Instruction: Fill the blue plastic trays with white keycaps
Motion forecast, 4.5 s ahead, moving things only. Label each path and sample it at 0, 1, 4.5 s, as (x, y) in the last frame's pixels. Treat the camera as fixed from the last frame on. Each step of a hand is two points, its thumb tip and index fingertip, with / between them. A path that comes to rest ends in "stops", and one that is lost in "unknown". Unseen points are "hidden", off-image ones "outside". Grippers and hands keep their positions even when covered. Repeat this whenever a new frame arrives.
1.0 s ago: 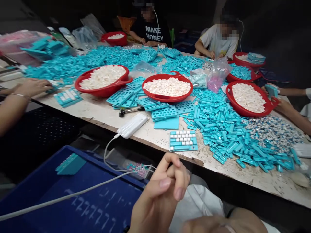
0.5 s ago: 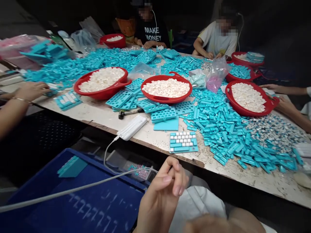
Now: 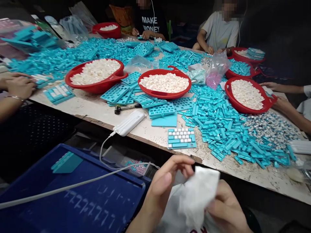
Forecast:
white tissue: (199, 196) (194, 183) hidden
left hand: (172, 172)/(191, 165) (197, 186)/(199, 174) (226, 163)/(231, 166)
right hand: (207, 200)/(197, 196) (196, 185)/(193, 179) unknown

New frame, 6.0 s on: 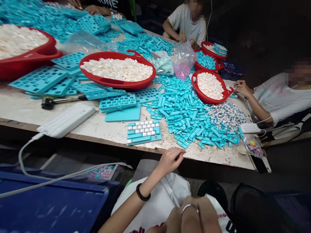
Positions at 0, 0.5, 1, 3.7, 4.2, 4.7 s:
long blue keycap: hidden hidden hidden (165, 139) (159, 140) (165, 125)
left hand: (182, 154)/(186, 155) (182, 153)/(186, 154) (180, 149)/(186, 146) (163, 144)/(166, 138) (158, 143)/(160, 136) (147, 139)/(154, 131)

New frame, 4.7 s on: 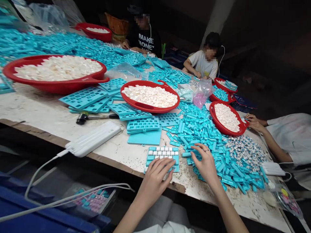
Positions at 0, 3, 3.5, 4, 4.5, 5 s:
small blue keycap: hidden hidden hidden hidden (180, 145) (174, 166)
right hand: (192, 152)/(190, 148) (183, 137)/(181, 135) (195, 133)/(192, 132) (185, 139)/(183, 139) (179, 147)/(182, 143) (175, 169)/(174, 165)

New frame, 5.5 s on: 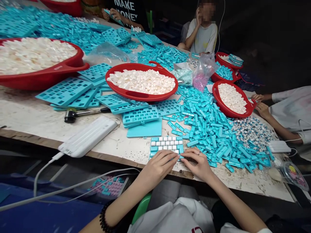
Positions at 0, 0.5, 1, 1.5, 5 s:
blue tray filled with keycaps: (167, 147) (167, 147) (167, 147) (167, 147) (160, 188)
right hand: (183, 159)/(180, 156) (183, 159)/(179, 155) (183, 159)/(179, 155) (182, 158)/(178, 155) (173, 190)/(168, 177)

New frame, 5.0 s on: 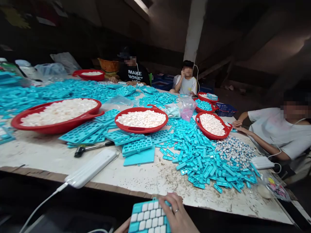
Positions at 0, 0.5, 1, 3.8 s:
blue tray filled with keycaps: (150, 219) outside outside outside
right hand: (164, 224)/(157, 203) outside outside unknown

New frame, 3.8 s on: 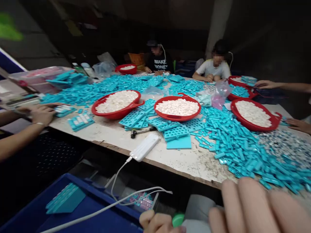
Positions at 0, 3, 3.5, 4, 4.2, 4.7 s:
empty blue plastic tray: (159, 123) hidden (180, 142) (203, 157) (203, 159) (212, 170)

